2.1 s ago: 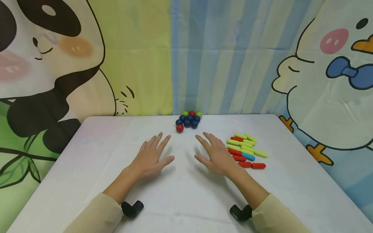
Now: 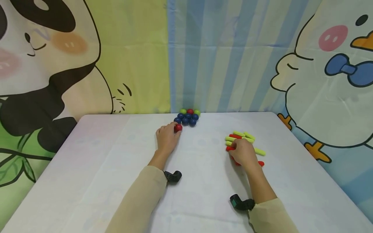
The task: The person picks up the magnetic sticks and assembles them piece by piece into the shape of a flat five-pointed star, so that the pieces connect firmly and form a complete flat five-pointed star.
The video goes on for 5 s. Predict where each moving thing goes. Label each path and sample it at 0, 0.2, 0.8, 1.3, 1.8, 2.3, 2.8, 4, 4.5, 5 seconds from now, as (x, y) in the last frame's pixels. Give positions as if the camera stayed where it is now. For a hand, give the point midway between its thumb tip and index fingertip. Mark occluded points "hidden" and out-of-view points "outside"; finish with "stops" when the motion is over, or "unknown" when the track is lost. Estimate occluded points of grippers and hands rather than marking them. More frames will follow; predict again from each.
red magnetic ball: (178, 127) (178, 130) (179, 136) (176, 144) (176, 152) (183, 155) (183, 156) (186, 159) (186, 158) (183, 156)
red magnetic stick: (231, 149) (231, 148) (232, 142) (225, 139) (211, 145) (197, 152) (194, 155) (191, 152) (184, 149) (180, 146)
left hand: (177, 127) (177, 129) (177, 136) (175, 145) (176, 152) (183, 156) (182, 156) (187, 161) (187, 160) (184, 157)
right hand: (229, 150) (229, 150) (230, 145) (223, 142) (207, 148) (194, 155) (191, 157) (190, 153) (187, 151) (192, 148)

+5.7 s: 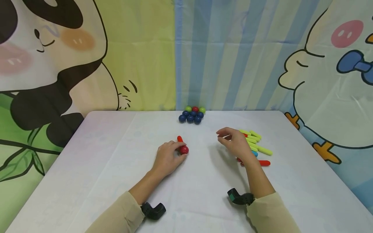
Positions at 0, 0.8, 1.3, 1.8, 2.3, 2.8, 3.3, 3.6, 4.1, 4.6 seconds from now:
yellow-green magnetic stick: (237, 142) (237, 143) (236, 142) (231, 140) (210, 144) (198, 147) (195, 149) stops
right hand: (217, 137) (236, 143) (235, 143) (227, 140) (206, 144) (194, 148) (191, 150) (192, 150) (201, 131) (199, 126)

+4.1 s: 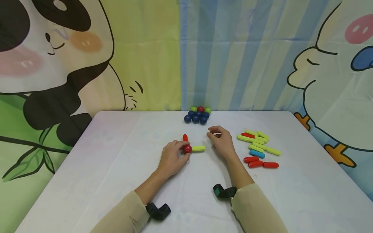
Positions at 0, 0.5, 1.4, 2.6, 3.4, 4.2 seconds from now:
dark blue magnetic ball: (203, 120) (203, 120) (202, 122) (207, 128) (211, 140) (208, 145)
right hand: (207, 132) (204, 126) (203, 122) (206, 128) (211, 141) (209, 145)

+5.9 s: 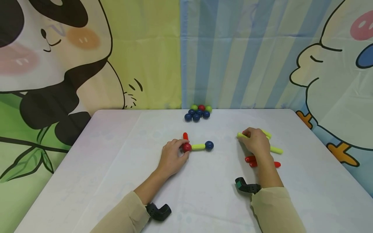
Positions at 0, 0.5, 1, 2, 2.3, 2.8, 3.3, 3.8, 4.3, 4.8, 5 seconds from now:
red magnetic ball: (187, 148) (187, 148) (187, 148) (188, 148) (187, 148) (186, 148) (185, 148) (180, 146) (176, 146) stops
yellow-green magnetic stick: (198, 147) (199, 147) (199, 147) (199, 148) (199, 148) (198, 148) (197, 150) (191, 154) (185, 156) stops
dark blue magnetic ball: (209, 146) (209, 146) (209, 146) (210, 147) (210, 147) (209, 148) (208, 151) (201, 158) (193, 163) stops
yellow-green magnetic stick: (242, 136) (242, 132) (229, 132) (215, 138) (214, 138) (213, 140) (212, 143) (208, 152) (203, 159) stops
left hand: (187, 148) (187, 148) (187, 148) (187, 148) (188, 148) (187, 148) (187, 147) (182, 144) (179, 143) stops
right hand: (241, 137) (240, 134) (227, 134) (214, 134) (214, 134) (213, 136) (212, 138) (208, 148) (205, 148) (210, 124) (210, 121)

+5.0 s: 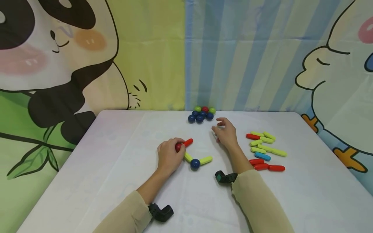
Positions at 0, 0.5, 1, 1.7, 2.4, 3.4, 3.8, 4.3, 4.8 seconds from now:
dark blue magnetic ball: (210, 116) (209, 116) (212, 116) (210, 116) (212, 118) (206, 129) (200, 132) (197, 134) (196, 135)
right hand: (214, 123) (209, 118) (211, 117) (210, 116) (213, 119) (206, 129) (201, 132) (196, 134) (196, 135)

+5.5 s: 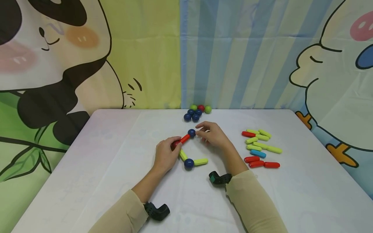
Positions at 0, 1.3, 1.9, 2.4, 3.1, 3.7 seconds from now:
red magnetic stick: (185, 138) (184, 140) (184, 139) (184, 139) (181, 145) (182, 145)
yellow-green magnetic stick: (183, 155) (183, 156) (183, 156) (183, 156) (185, 163) (186, 165)
dark blue magnetic ball: (189, 164) (189, 165) (189, 164) (189, 164) (194, 170) (194, 170)
dark blue magnetic ball: (192, 133) (191, 133) (191, 133) (191, 133) (186, 138) (186, 138)
red magnetic stick: (248, 134) (246, 134) (244, 130) (234, 125) (208, 132) (197, 136)
right hand: (194, 131) (245, 133) (241, 133) (230, 126) (203, 135) (195, 138)

